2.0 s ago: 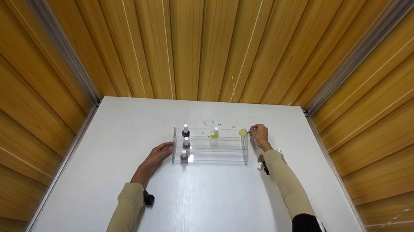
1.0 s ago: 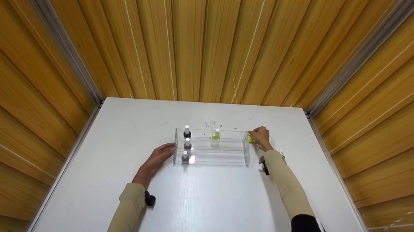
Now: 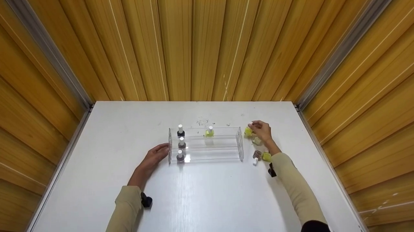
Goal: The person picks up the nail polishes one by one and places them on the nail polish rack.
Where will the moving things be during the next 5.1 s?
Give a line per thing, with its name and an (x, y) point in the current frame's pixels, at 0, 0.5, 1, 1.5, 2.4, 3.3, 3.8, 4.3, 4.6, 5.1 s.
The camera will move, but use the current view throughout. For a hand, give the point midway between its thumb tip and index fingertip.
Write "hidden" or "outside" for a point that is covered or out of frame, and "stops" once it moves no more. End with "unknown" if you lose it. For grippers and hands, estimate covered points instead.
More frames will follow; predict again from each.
yellow nail polish bottle: (248, 131) (249, 127) (234, 132) (218, 140) (210, 144) stops
right hand: (254, 126) (255, 123) (239, 128) (222, 137) (218, 142) (274, 150) (277, 147) (271, 152) (272, 152) (273, 147)

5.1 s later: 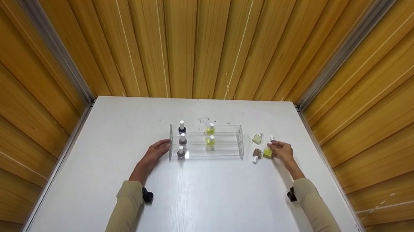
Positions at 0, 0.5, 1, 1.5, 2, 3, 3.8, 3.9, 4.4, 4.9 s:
yellow nail polish bottle: (268, 152) (267, 146) (257, 142) (242, 140) (228, 142) (213, 152) stops
right hand: (273, 145) (273, 141) (263, 137) (247, 136) (232, 139) (215, 150) (237, 134) (246, 130) (267, 131) (270, 135)

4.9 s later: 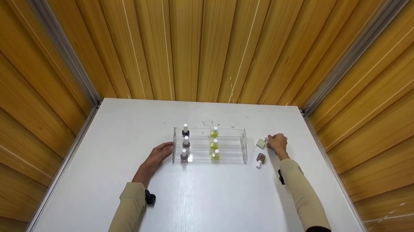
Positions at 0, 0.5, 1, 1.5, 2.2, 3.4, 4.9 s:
pale green nail polish bottle: (261, 143) (261, 142) (262, 146) (265, 144) (264, 139) (242, 129) (237, 134)
right hand: (274, 139) (268, 140) (267, 142) (268, 138) (269, 134) (247, 126) (269, 127)

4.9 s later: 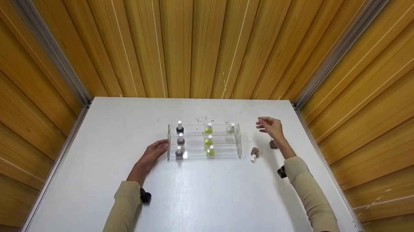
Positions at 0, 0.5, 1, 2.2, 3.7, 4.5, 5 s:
dark purple nail polish bottle: (274, 144) (274, 144) (274, 144) (276, 144) (247, 134) (233, 138) (232, 140)
right hand: (263, 121) (283, 131) (282, 139) (281, 138) (253, 130) (239, 137) (236, 139)

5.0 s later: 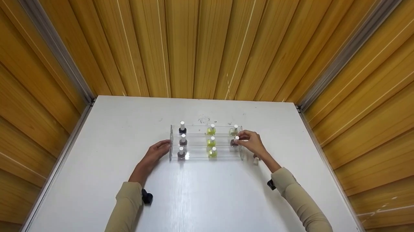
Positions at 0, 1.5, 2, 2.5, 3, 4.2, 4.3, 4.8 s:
brown glitter nail polish bottle: (256, 157) (258, 155) (259, 157) (259, 157) (263, 154) (243, 150) (241, 151) (236, 152)
right hand: (239, 141) (259, 148) (265, 153) (263, 154) (267, 148) (248, 148) (246, 148) (240, 151)

